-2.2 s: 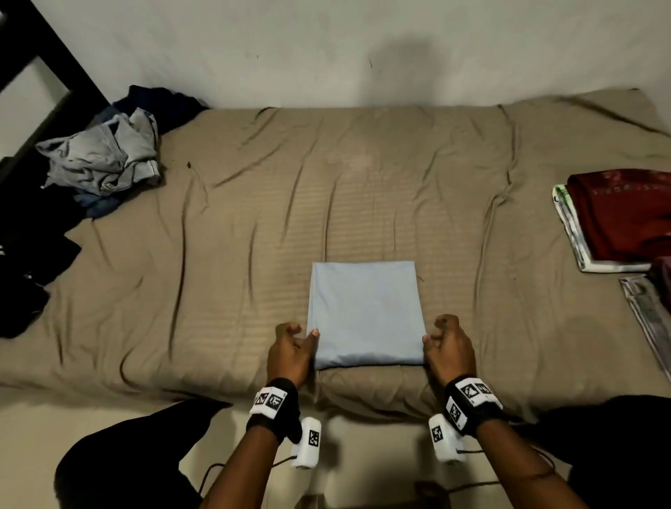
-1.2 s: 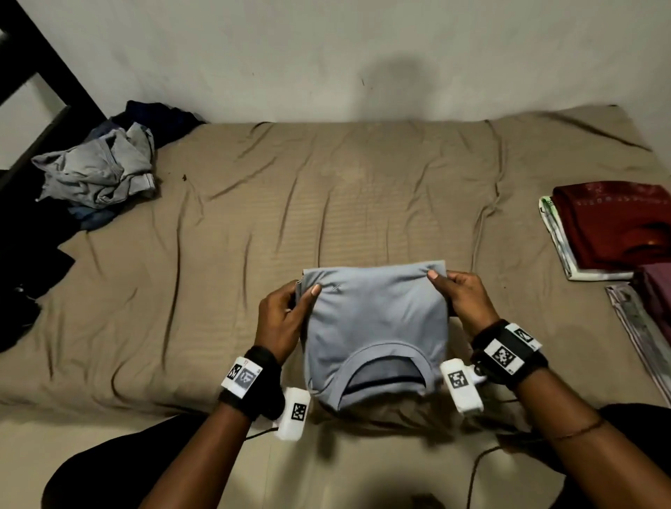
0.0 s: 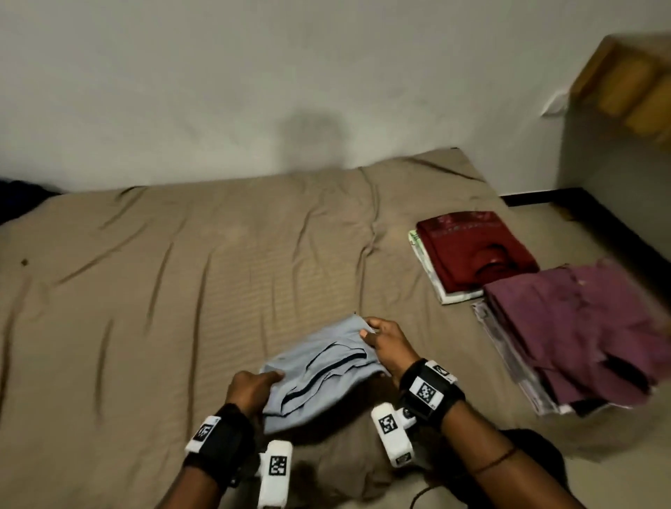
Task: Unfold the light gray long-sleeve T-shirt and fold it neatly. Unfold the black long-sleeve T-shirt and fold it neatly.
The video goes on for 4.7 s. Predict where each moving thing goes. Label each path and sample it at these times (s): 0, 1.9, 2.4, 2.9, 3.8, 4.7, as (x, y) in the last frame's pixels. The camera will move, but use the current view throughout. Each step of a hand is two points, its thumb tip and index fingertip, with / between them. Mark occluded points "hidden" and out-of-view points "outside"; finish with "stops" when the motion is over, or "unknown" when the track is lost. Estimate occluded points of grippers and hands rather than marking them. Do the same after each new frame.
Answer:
light gray long-sleeve T-shirt: (320, 373) hidden hidden hidden (480, 246) (480, 246)
black long-sleeve T-shirt: outside outside outside outside (130, 484) (230, 405)
right hand: (361, 334)/(349, 331) (8, 440)/(0, 420) outside (89, 411)/(109, 407) (396, 338)/(385, 338) (342, 402)/(336, 357)

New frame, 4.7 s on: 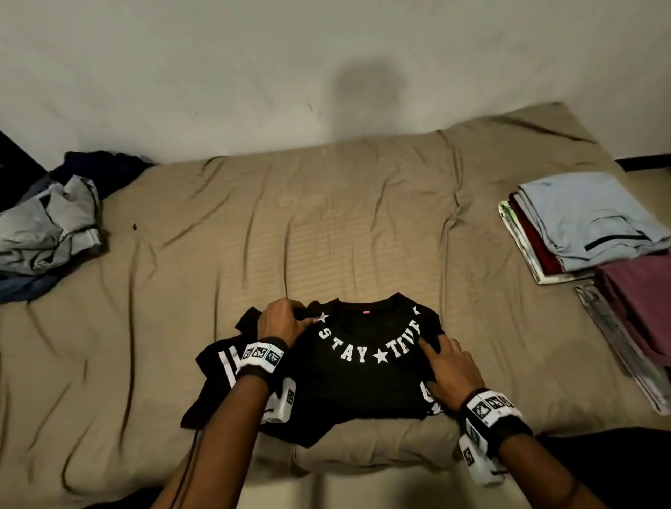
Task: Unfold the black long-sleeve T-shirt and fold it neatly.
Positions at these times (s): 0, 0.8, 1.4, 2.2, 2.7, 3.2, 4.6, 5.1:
black long-sleeve T-shirt: (335, 373) (338, 399) (577, 450) outside outside (351, 269) (350, 335) (339, 301)
left hand: (317, 317)/(306, 312) (366, 438)/(374, 442) (520, 333)/(510, 317) unknown
right hand: (427, 378)/(420, 333) (443, 421)/(435, 396) unknown

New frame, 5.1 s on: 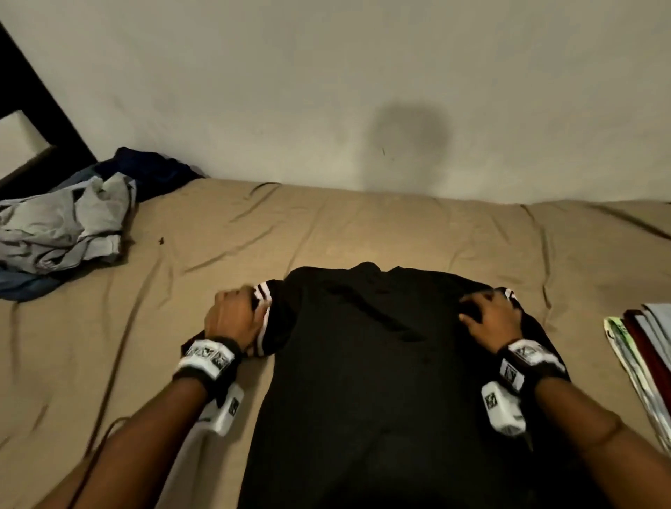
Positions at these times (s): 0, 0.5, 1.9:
black long-sleeve T-shirt: (380, 399) (379, 357) (375, 328)
left hand: (269, 299)/(254, 291) (298, 265)/(298, 260) (304, 340)/(284, 315)
right hand: (463, 319)/(466, 304) (467, 269)/(477, 259) (462, 340)/(475, 325)

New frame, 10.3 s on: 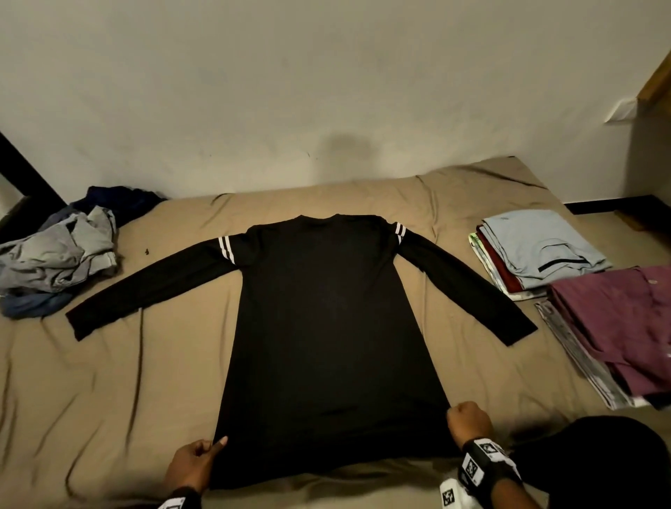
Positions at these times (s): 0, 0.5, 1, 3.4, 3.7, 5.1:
black long-sleeve T-shirt: (325, 341) (328, 341) (328, 341) (323, 276) (329, 316) (366, 335)
left hand: (229, 442)/(219, 463) (244, 406)/(220, 379) (296, 295)/(283, 269) unknown
right hand: (452, 413)/(458, 418) (397, 380)/(418, 348) (384, 311)/(390, 281) (125, 287)/(133, 288) (191, 175)/(182, 174) (385, 225)/(387, 231)

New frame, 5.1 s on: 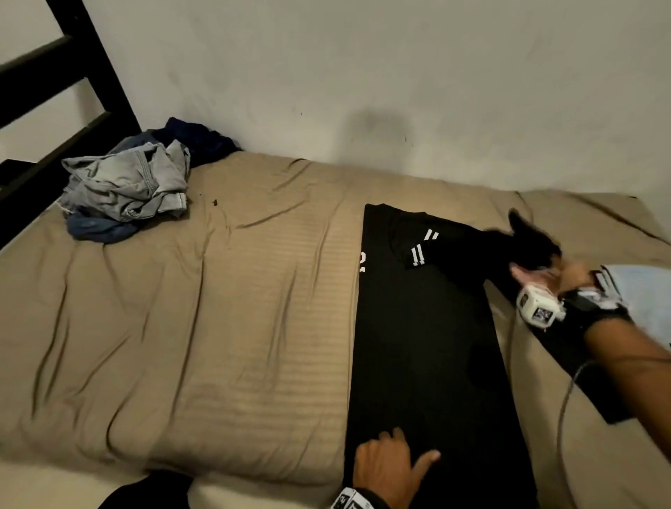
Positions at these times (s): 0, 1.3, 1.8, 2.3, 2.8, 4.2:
black long-sleeve T-shirt: (430, 357) (431, 338) (431, 338) (430, 347) (420, 353) (426, 353)
left hand: (441, 451)/(395, 434) (361, 430)/(363, 445) unknown
right hand: (530, 253)/(515, 257) (372, 362)/(377, 319) (349, 229)/(369, 208) (480, 310)/(498, 305) (536, 304)/(538, 297) (397, 499)/(385, 491)

